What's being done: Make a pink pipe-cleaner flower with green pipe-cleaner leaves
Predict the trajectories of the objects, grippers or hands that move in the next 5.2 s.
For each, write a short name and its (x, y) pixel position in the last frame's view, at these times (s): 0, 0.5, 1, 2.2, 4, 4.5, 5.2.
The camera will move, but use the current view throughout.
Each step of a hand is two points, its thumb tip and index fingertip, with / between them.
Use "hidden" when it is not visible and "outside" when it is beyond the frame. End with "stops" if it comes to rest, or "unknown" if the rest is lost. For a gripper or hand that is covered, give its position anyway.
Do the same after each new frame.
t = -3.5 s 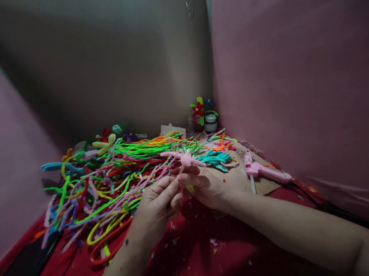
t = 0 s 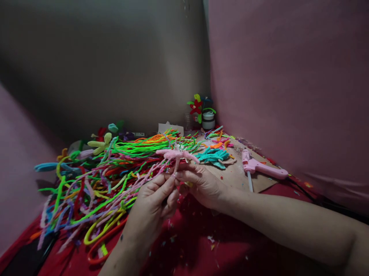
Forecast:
pink pipe-cleaner flower: (178, 156) (179, 157) (182, 158) (179, 157) (176, 159) (177, 158) (188, 158)
left hand: (177, 178)/(178, 186) (174, 178)/(177, 186) (179, 184)/(181, 183) (177, 178)/(177, 183) (175, 186)/(175, 178) (178, 185)/(176, 187) (184, 181)/(183, 190)
right hand: (176, 178)/(173, 167) (178, 180)/(173, 169) (179, 176)/(181, 171) (177, 177)/(173, 166) (176, 170)/(172, 173) (184, 173)/(173, 172) (184, 170)/(180, 171)

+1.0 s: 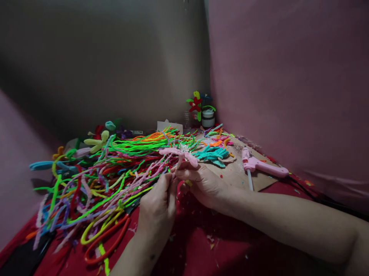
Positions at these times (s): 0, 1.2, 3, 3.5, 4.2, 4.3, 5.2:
pink pipe-cleaner flower: (181, 156) (177, 155) (175, 157) (175, 157) (187, 156) (189, 156) (182, 157)
left hand: (178, 183)/(180, 182) (175, 177)/(176, 182) (174, 185)/(174, 177) (177, 184)/(175, 186) (183, 180)/(181, 189) stops
right hand: (177, 175)/(180, 170) (176, 175)/(171, 164) (174, 168)/(170, 172) (182, 172)/(171, 170) (182, 168)/(179, 169) (181, 169)/(180, 169) (178, 176)/(180, 180)

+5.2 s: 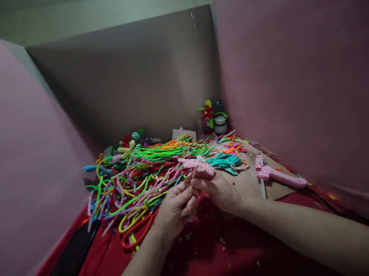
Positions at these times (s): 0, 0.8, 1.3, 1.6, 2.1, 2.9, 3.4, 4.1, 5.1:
right hand: (193, 183)/(195, 186) (194, 182)/(191, 184) (193, 182)/(195, 180) (194, 181)/(196, 173) (192, 183)/(190, 181) (194, 180)/(195, 180) (193, 181)/(194, 180) (194, 182)/(195, 182) (193, 181)/(195, 183)

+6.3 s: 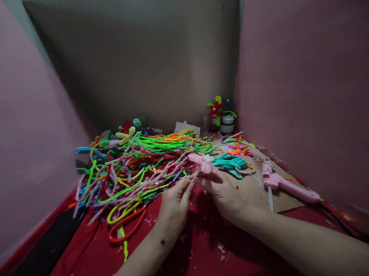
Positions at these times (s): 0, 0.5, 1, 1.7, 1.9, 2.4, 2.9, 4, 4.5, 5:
left hand: (194, 185)/(197, 194) (196, 187)/(193, 200) (197, 184)/(198, 193) (200, 189)/(197, 198) (194, 187)/(197, 183) (193, 185)/(196, 193) (194, 181)/(196, 189) (194, 183)/(193, 190) (194, 182)/(191, 187) (191, 188)/(196, 189)

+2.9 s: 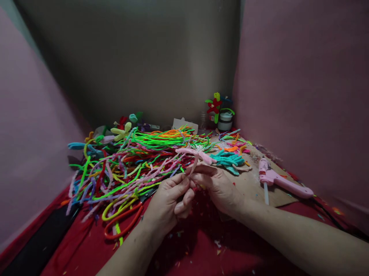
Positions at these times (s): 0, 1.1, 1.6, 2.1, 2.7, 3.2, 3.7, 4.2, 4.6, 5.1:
pink pipe-cleaner flower: (197, 156) (198, 158) (196, 157) (199, 161) (197, 158) (197, 158) (198, 157) (208, 147) (204, 153) (201, 152)
left hand: (191, 178)/(193, 185) (191, 179)/(190, 186) (192, 178)/(188, 183) (188, 184)/(193, 185) (192, 179)/(190, 187) (194, 181)/(195, 184) (193, 177)/(192, 188) (201, 164)/(196, 178) (198, 171)/(195, 182) (199, 171)/(197, 177)
right hand: (193, 177)/(188, 173) (192, 177)/(191, 179) (193, 179)/(190, 175) (191, 177)/(194, 177) (192, 178)/(188, 174) (194, 179)/(188, 176) (196, 175)/(193, 172) (209, 161)/(203, 160) (208, 168)/(205, 167) (209, 170)/(199, 167)

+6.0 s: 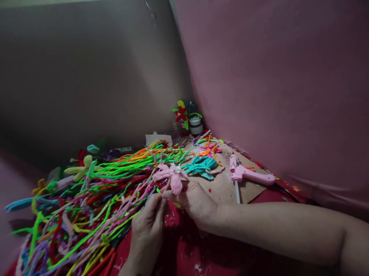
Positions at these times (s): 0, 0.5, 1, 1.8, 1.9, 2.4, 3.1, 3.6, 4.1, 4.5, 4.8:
left hand: (172, 204)/(172, 199) (169, 200)/(167, 209) (162, 200)/(165, 210) (169, 204)/(170, 211) (168, 203)/(169, 212) (165, 196)/(167, 205) (173, 197)/(174, 204) (170, 200)/(173, 204) (169, 197)/(168, 208) (167, 200)/(166, 207) (167, 200)/(168, 207)
right hand: (163, 197)/(164, 195) (164, 194)/(162, 195) (162, 196)/(155, 199) (165, 197)/(164, 196) (163, 196)/(164, 196) (162, 196)/(159, 197) (167, 196)/(168, 193) (166, 195)/(170, 193) (166, 197)/(168, 195) (164, 198)/(164, 195) (165, 198)/(165, 193)

